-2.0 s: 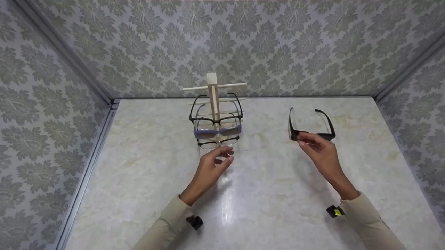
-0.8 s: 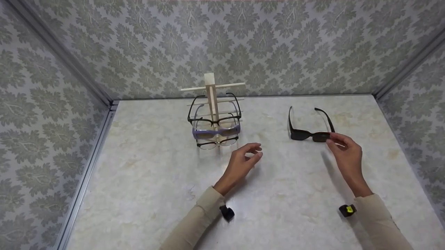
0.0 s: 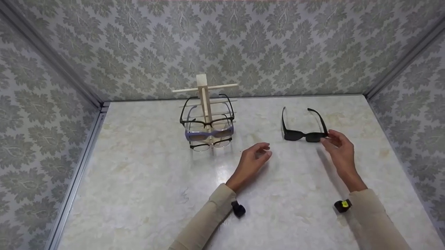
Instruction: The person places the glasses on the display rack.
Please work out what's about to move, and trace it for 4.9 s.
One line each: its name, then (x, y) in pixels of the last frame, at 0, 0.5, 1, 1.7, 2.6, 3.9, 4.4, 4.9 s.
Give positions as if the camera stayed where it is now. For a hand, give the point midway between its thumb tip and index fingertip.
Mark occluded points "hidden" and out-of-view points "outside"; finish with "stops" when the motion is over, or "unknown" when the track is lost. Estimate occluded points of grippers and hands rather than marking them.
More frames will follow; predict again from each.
black sunglasses: (305, 135) (305, 135) (305, 135) (304, 136) (286, 145) (270, 154) (266, 156) (265, 157)
left hand: (266, 146) (277, 141) (288, 138) (284, 134) (263, 139) (246, 147) (242, 149) (239, 149)
right hand: (321, 133) (320, 131) (319, 133) (319, 135) (303, 141) (287, 146) (284, 148) (284, 149)

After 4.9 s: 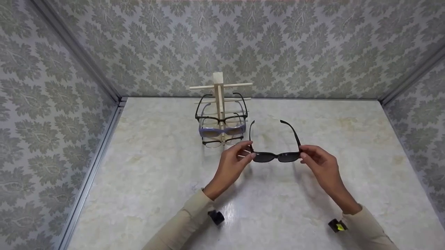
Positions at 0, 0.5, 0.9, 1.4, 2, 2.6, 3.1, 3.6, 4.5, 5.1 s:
black sunglasses: (276, 156) (277, 154) (281, 151) (282, 145) (282, 140) (278, 133) (269, 127) (255, 123) (234, 116) (226, 112)
left hand: (251, 147) (251, 144) (253, 141) (253, 135) (251, 130) (246, 124) (235, 118) (219, 113) (197, 107) (191, 102)
right hand: (295, 150) (298, 149) (302, 147) (305, 141) (308, 134) (306, 127) (298, 120) (285, 116) (262, 108) (254, 103)

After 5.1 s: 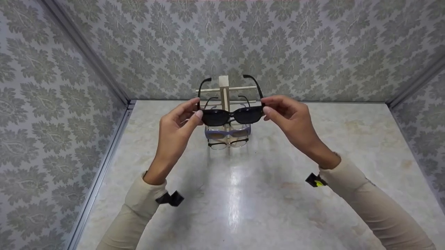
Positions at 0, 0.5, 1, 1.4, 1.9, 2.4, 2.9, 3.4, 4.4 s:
left hand: (197, 105) (193, 101) (194, 99) (194, 99) (194, 99) (195, 99) (195, 98) stops
right hand: (259, 105) (253, 100) (251, 98) (250, 99) (251, 100) (250, 100) (252, 102) (251, 101) (256, 98)

